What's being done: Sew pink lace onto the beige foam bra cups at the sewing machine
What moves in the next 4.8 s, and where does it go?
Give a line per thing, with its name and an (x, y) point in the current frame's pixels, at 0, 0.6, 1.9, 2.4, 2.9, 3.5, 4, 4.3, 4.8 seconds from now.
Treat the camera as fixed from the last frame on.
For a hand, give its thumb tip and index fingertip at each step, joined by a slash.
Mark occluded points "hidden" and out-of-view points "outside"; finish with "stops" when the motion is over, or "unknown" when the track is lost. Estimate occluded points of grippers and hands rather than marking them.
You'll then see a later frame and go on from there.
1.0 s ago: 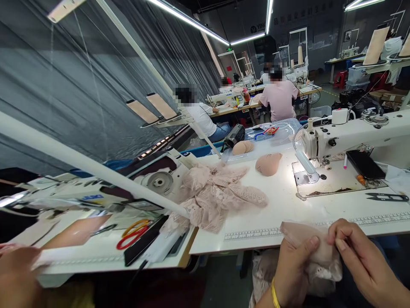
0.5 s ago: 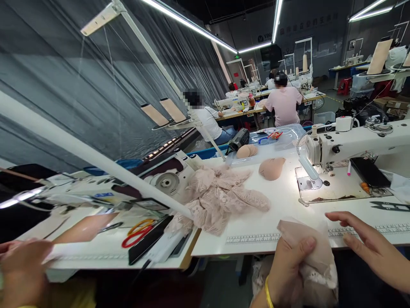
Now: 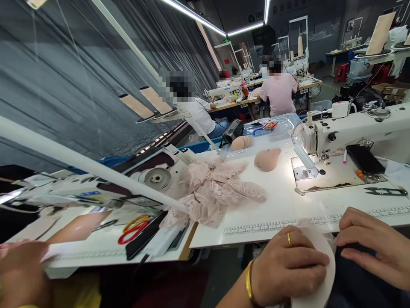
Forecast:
foam bra cup covered with pink lace: (315, 267) (318, 277) (311, 257) (309, 236) (313, 236) (302, 210) (307, 197) (308, 179) (307, 183)
left hand: (325, 278)/(330, 284) (329, 292)/(331, 301) (325, 256)/(323, 247) (313, 223)/(315, 214) (312, 221)/(313, 211) (303, 218)/(310, 210) (301, 216)/(297, 215) (290, 189)/(294, 186) (296, 189)/(302, 189)
right hand: (349, 253)/(338, 251) (341, 265)/(342, 275) (330, 259)/(322, 228) (326, 220)/(324, 225) (330, 205)/(327, 213) (317, 215)/(315, 212) (319, 187)/(312, 194) (326, 175)/(315, 177) (327, 177)/(316, 180)

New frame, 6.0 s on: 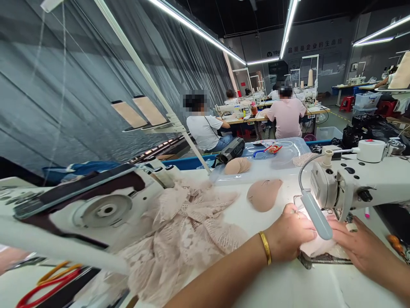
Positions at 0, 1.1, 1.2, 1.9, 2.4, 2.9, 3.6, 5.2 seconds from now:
foam bra cup covered with pink lace: (320, 240) (321, 242) (321, 242) (320, 243) (319, 241) (318, 239) (318, 238) (317, 232)
left hand: (299, 242)/(306, 244) (299, 245)/(306, 248) (300, 246)/(305, 248) (301, 246)/(309, 253) (294, 246)/(302, 248) (297, 235)/(311, 241) (296, 235)/(312, 238) (301, 236)/(311, 234)

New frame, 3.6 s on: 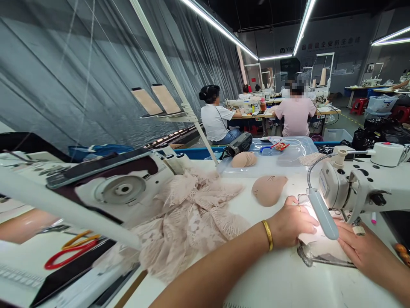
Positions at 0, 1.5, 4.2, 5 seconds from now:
foam bra cup covered with pink lace: (320, 238) (319, 232) (305, 207) (305, 207)
left hand: (298, 233)/(314, 237) (302, 234)/(313, 233) outside outside/(277, 299)
right hand: (341, 237)/(323, 226) (344, 237)/(337, 229) (333, 298)/(317, 282) (332, 280)/(316, 283)

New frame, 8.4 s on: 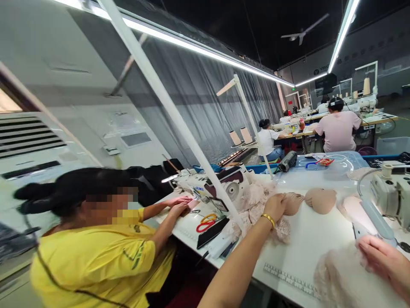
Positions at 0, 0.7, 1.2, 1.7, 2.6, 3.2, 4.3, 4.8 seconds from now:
pink lace piece: hidden (354, 297) (354, 297) (335, 228) (334, 232) (338, 228) (349, 231) (336, 246)
beige foam bra cup: hidden (339, 260) (356, 243) (365, 244) (375, 252) (377, 249) (379, 249) (363, 267)
left hand: (290, 199)/(287, 194) (331, 244)/(328, 243) (347, 239)/(337, 235) (357, 260)/(356, 259) (368, 259)/(367, 259) (370, 251)/(365, 252) (371, 239)/(367, 236) outside

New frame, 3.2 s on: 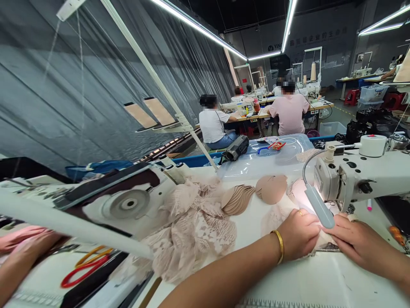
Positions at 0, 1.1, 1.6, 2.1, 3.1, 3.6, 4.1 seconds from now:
pink lace piece: (288, 222) (298, 222) (285, 253) outside (330, 301) (334, 300) outside
beige foam bra cup: (322, 233) (323, 231) (311, 263) outside (336, 293) (339, 292) (342, 288)
left hand: (316, 236)/(313, 237) (317, 223)/(314, 220) outside (302, 284)/(316, 265) (307, 263)/(317, 256) (322, 271)/(326, 255) outside
right hand: (334, 237)/(325, 241) (334, 228)/(336, 236) (317, 250)/(316, 237) (347, 304)/(346, 253) (350, 293)/(346, 242) (348, 287)/(345, 242) (344, 272)/(331, 246)

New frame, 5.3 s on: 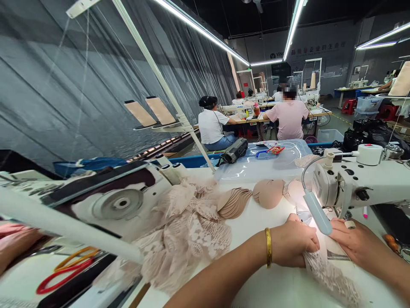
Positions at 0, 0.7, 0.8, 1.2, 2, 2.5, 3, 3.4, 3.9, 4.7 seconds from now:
pink lace piece: (325, 261) (324, 253) (323, 253) (319, 248) (321, 238) (320, 228) (317, 228) (316, 229) (313, 223) (316, 226)
beige foam bra cup: (325, 246) (322, 240) (322, 240) (320, 236) (320, 232) (321, 228) (318, 230) (319, 235) stops
left hand: (311, 262)/(307, 263) (306, 251)/(303, 253) (306, 248)/(301, 250) (301, 241)/(304, 249) (301, 229)/(303, 240) (317, 231)/(317, 231) (316, 249)/(314, 234) (308, 253)/(309, 244) (305, 239)/(310, 239) (308, 234)/(311, 236)
right hand: (335, 236)/(324, 243) (338, 237)/(322, 240) (338, 237)/(323, 240) (336, 264)/(323, 267) (341, 246)/(332, 250) (342, 228)/(333, 226) (340, 241)/(329, 225) (340, 237)/(329, 239) (340, 233)/(319, 224) (341, 231)/(336, 230)

